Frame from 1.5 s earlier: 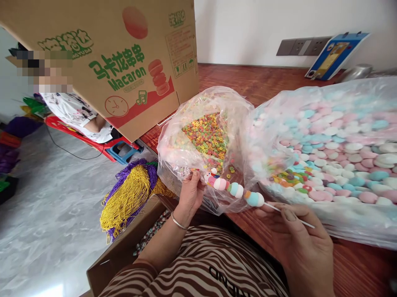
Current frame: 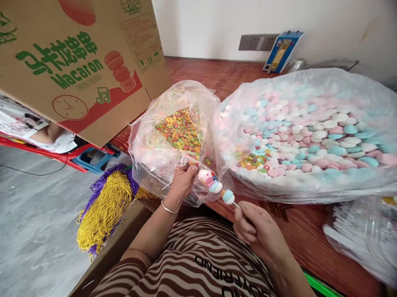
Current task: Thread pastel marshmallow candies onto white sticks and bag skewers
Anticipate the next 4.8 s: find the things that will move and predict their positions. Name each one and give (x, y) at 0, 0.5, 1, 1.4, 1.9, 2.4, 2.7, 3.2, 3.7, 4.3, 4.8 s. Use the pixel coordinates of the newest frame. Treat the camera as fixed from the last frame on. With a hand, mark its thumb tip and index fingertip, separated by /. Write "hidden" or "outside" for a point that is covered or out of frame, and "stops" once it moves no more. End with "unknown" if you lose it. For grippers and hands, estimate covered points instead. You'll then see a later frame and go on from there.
blue and white marshmallow skewer: (216, 187) (216, 182) (211, 182) (211, 173) (212, 182) (215, 178) (212, 178) (214, 181) (216, 174) (218, 174) (214, 162)
clear printed candy sleeve: (192, 167) (198, 166) (198, 165) (207, 166) (204, 168) (211, 167) (209, 173) (211, 173) (214, 171) (217, 170) (217, 165)
left hand: (199, 165)/(196, 165) (203, 161)/(201, 164) (208, 154)/(209, 153) (221, 169)/(225, 167) (204, 150)/(209, 155) (219, 156)/(221, 161) (213, 155)/(215, 156) (218, 151)/(218, 158) (216, 149)/(223, 154) (227, 155)/(226, 160) (236, 169)/(235, 167)
right hand: (240, 203)/(235, 219) (233, 205)/(230, 211) (226, 205)/(224, 209) (227, 192)/(224, 203) (229, 204)/(227, 207) (224, 200)/(222, 203) (229, 195)/(224, 204) (223, 204)/(222, 209) (228, 198)/(222, 207) (227, 196)/(225, 203) (229, 194)/(225, 202)

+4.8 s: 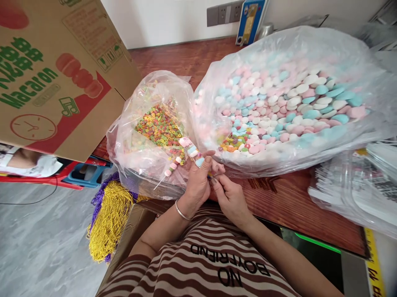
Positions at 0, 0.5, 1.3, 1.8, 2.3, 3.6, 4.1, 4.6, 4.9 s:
blue and white marshmallow skewer: (194, 153) (199, 153) (200, 159) (189, 173) (208, 170) (219, 171) (230, 172) (248, 181) (249, 180)
clear printed candy sleeve: (196, 156) (203, 158) (201, 161) (190, 173) (208, 170) (219, 172) (229, 173) (247, 182) (247, 181)
gold twist tie: hidden hidden hidden hidden hidden hidden (277, 181) (233, 186) (231, 186)
left hand: (213, 156)/(215, 154) (218, 171)/(221, 174) (218, 179)/(216, 174) (219, 195)/(214, 193) (216, 179)/(213, 179) (220, 182)/(218, 182) (220, 181)/(222, 185) (223, 186)/(229, 185) (224, 186)/(232, 184)
right hand: (214, 181)/(213, 189) (219, 183)/(215, 186) (223, 192)/(214, 178) (220, 189)/(214, 194) (280, 191)/(275, 189) (272, 183)/(267, 185) (280, 186)/(277, 192) (232, 189)/(234, 198) (232, 190)/(234, 198)

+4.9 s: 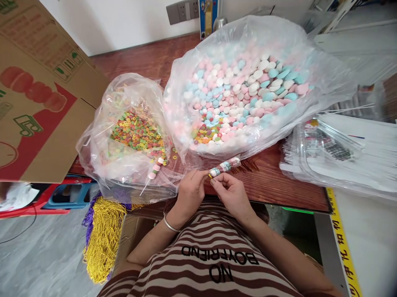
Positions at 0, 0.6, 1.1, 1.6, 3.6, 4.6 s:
blue and white marshmallow skewer: (225, 167) (212, 155) (222, 160) (228, 166) hidden hidden
clear printed candy sleeve: (223, 167) (212, 157) (220, 161) (227, 167) hidden hidden
left hand: (204, 177)/(211, 174) (208, 172)/(206, 174) (204, 176)/(210, 170) (205, 174)/(213, 166) unknown
right hand: (210, 179)/(214, 187) (206, 177)/(206, 171) (210, 176)/(213, 181) (209, 176)/(210, 177) (199, 201)/(195, 203) (321, 136)/(322, 136)

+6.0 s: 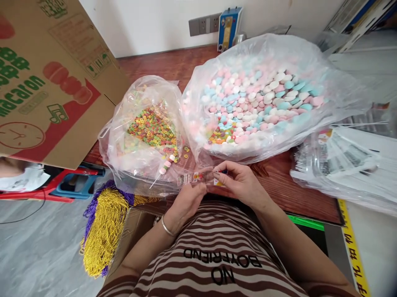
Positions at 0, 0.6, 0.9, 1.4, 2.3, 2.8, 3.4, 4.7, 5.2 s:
clear printed candy sleeve: (200, 177) (204, 171) (205, 167) (205, 169) (203, 171) (201, 170) (201, 170) (209, 173) (192, 172)
left hand: (210, 184)/(211, 175) (206, 164)/(198, 164) (206, 164)/(200, 161) (201, 161)/(205, 166) (208, 166)/(206, 166) (201, 163)/(199, 169) (201, 164)/(198, 167) (212, 169)/(209, 173) (194, 166)/(193, 171)
right hand: (214, 173)/(215, 175) (216, 171)/(219, 180) (218, 167)/(221, 175) (219, 166)/(231, 182) (218, 176)/(212, 162) (223, 171)/(220, 165) (218, 175)/(216, 164) (228, 174)/(215, 171) (210, 173)/(200, 171)

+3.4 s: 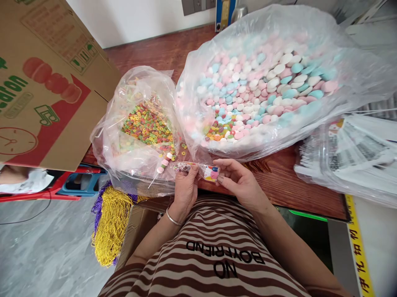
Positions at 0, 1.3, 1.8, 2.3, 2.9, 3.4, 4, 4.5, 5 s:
clear printed candy sleeve: (198, 171) (207, 173) (189, 173) (166, 172) (154, 179) (123, 188) (139, 182) (159, 176) (163, 176)
pink and white marshmallow skewer: (164, 163) (164, 163) (164, 163) (164, 163) (164, 163) (167, 164) (172, 162) (192, 167) (197, 175)
left hand: (198, 164)/(196, 166) (209, 170)/(207, 173) (191, 167)/(190, 171) (157, 163)/(163, 163) (156, 175)/(159, 176) (126, 183)/(125, 192) (139, 176)/(142, 183) (159, 169)/(162, 175) (163, 171)/(164, 173)
right hand: (215, 176)/(214, 164) (227, 174)/(214, 172) (208, 174)/(196, 172) (183, 170)/(176, 165) (160, 172)/(154, 176) (158, 182)/(159, 183) (191, 154)/(188, 150) (223, 160)/(222, 157) (238, 176)/(232, 171)

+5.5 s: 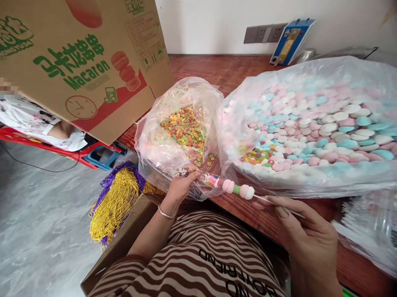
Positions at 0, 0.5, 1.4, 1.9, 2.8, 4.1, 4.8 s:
clear printed candy sleeve: (198, 176) (201, 173) (205, 166) (207, 165) (208, 162) (222, 170) (225, 163)
pink and white marshmallow skewer: (228, 186) (224, 184) (219, 184) (221, 180) (216, 174) (220, 172) (221, 158)
left hand: (200, 172)/(195, 173) (204, 171)/(198, 171) (211, 158)/(213, 161) (211, 155)/(216, 163) (210, 144)/(211, 149) (237, 158)/(229, 166) (244, 183)/(239, 176)
right hand: (274, 208)/(271, 199) (268, 200)/(259, 195) (238, 207)/(233, 203) (239, 196)/(234, 209) (233, 196)/(230, 191) (229, 192)/(226, 198) (236, 195)/(230, 195)

